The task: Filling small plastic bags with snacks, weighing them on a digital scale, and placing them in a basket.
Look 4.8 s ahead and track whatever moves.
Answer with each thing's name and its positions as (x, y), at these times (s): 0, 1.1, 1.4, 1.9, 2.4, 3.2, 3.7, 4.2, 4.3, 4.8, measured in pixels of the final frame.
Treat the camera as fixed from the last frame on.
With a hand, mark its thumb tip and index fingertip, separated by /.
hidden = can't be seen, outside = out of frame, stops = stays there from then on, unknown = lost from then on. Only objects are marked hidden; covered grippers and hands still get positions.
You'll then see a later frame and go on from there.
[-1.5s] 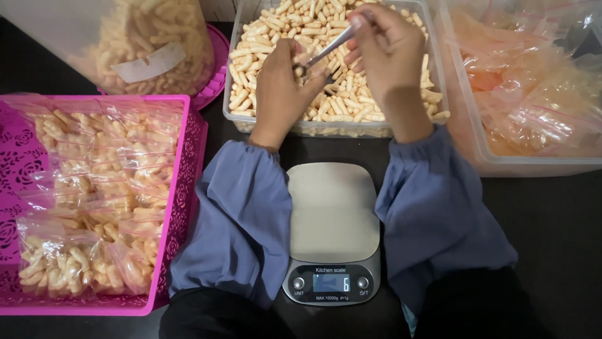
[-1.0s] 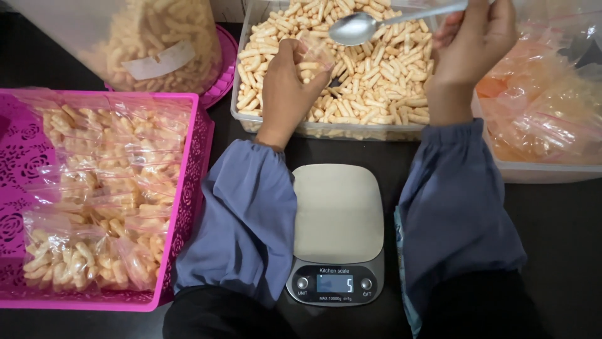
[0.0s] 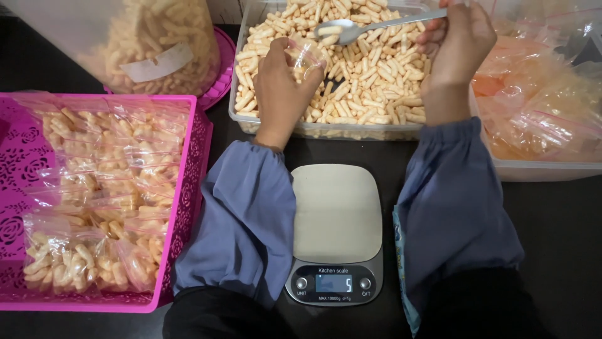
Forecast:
metal spoon: (386, 24) (369, 70) (379, 50) (370, 30) (375, 26) (383, 22) (358, 81) (358, 86) (358, 87) (357, 94)
small clear zip bag: (306, 58) (304, 56) (302, 58) (309, 59) (309, 59) (310, 59) (288, 38) (339, 92) (339, 109) (325, 182)
left hand: (322, 65)/(295, 47) (329, 65)/(291, 35) (322, 62)/(288, 40) (326, 71)/(298, 45) (325, 71)/(298, 51) (325, 70)/(300, 51) (304, 35)/(277, 17) (331, 68)/(328, 68) (336, 87)/(331, 85) (322, 155)/(321, 155)
right hand: (452, 0)/(442, 9) (406, 40)/(394, 48) (434, 36)/(425, 30) outside/(420, 4) outside/(431, 5) outside (401, 62)/(409, 82) (355, 63)/(361, 43) (356, 73)/(357, 62) (333, 161)/(336, 151)

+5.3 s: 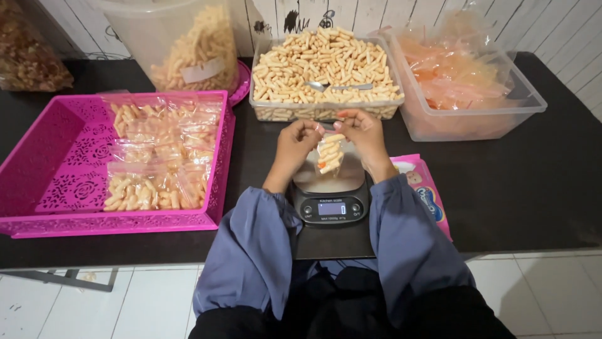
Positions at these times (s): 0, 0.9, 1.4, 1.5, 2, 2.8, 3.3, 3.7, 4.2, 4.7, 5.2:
small clear zip bag: (329, 151) (324, 156) (324, 156) (324, 156) (324, 156) (331, 145) (322, 160) (325, 163) (330, 144) (223, 139) (129, 134)
left hand: (322, 133)/(320, 129) (266, 132)/(268, 132) (269, 136)/(271, 136) (269, 136)/(271, 136) (278, 133)/(278, 129) (313, 138)/(303, 126) (320, 136)/(322, 135) (322, 142)/(320, 138) (323, 130)/(320, 123) (200, 124)/(203, 119) (102, 129)/(95, 118)
right hand: (334, 124)/(339, 113) (365, 127)/(363, 124) (366, 130)/(363, 127) (366, 131)/(363, 127) (364, 129)/(363, 125) (341, 135)/(352, 117) (328, 139)/(328, 133) (333, 139)/(334, 136) (340, 126)/(341, 123) (238, 124)/(240, 117) (146, 116)/(144, 115)

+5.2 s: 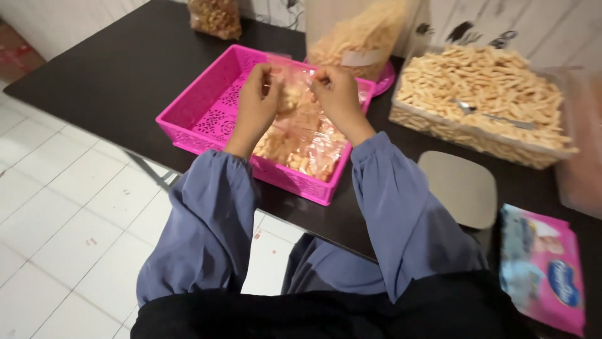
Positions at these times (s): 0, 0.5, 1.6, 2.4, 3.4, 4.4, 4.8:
small clear zip bag: (293, 92) (275, 67) (285, 77) stops
left hand: (278, 81)/(278, 70) (255, 64)/(255, 60) (279, 57)/(279, 46) (522, 104)/(528, 95) outside (601, 118)/outside outside
right hand: (311, 81)/(311, 80) (296, 62)/(297, 64) (329, 69)/(329, 66) (567, 121)/(578, 107) outside outside outside

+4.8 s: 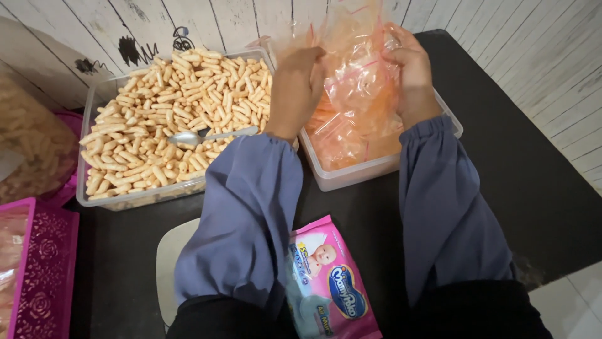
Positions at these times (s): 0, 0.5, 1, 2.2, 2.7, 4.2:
small clear zip bag: (354, 52) (353, 50) (352, 50) (230, 110) (186, 131) (179, 118)
left hand: (318, 62)/(323, 51) (315, 61)/(315, 61) (313, 51)/(313, 48) (199, 114)/(198, 112) (157, 138)/(155, 133) (161, 136)/(156, 150)
right hand: (386, 56)/(386, 26) (399, 47)/(401, 36) (397, 39)/(397, 38) (254, 94)/(249, 84) (214, 122)/(212, 121) (197, 114)/(195, 110)

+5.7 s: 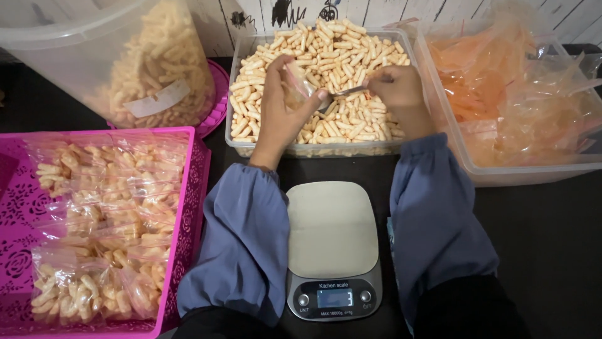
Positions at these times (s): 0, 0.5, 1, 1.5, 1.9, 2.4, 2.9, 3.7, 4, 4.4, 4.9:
metal spoon: (350, 91) (349, 92) (363, 70) (351, 69) (337, 76) (339, 73) (330, 75) (345, 56) (365, 79) (364, 79) (341, 71)
small clear zip bag: (298, 83) (276, 81) (284, 86) (289, 89) (289, 92) (288, 91) (289, 92) (288, 88) (287, 89) (288, 91) (295, 93)
left hand: (324, 93)/(295, 60) (299, 84)/(267, 59) (308, 94)/(279, 64) (309, 100)/(282, 67) (309, 101)/(284, 69) (304, 97)/(281, 69) (302, 101)/(282, 71) (302, 95)/(284, 78) (301, 93)/(280, 82) (295, 99)/(281, 82) (307, 103)/(287, 85)
right hand: (366, 80)/(365, 86) (360, 73)/(355, 83) (397, 49)/(386, 62) (385, 43)/(374, 58) (367, 51)/(359, 65) (371, 50)/(361, 62) (355, 52)/(349, 61) (380, 36)/(372, 39) (390, 56)/(387, 64) (394, 57)/(385, 68) (372, 42)/(365, 56)

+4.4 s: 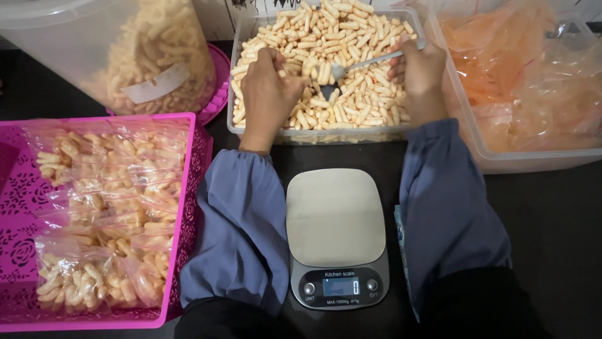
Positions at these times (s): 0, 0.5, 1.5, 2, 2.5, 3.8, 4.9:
metal spoon: (371, 61) (347, 52) (373, 25) (366, 74) (376, 42) (344, 42) (367, 78)
small clear zip bag: (291, 75) (298, 77) (281, 67) (281, 69) (292, 73) stops
left hand: (298, 83)/(282, 65) (310, 87)/(289, 68) (299, 63)/(273, 53) (298, 63)/(274, 54) (311, 74)/(285, 62) (314, 75)/(284, 59) (308, 72)/(281, 61)
right hand: (403, 37)/(393, 49) (380, 20)/(372, 36) outside/(404, 6) (391, 47)/(382, 60) (422, 13)/(407, 30) (377, 18)/(369, 29) (383, 53)/(376, 67)

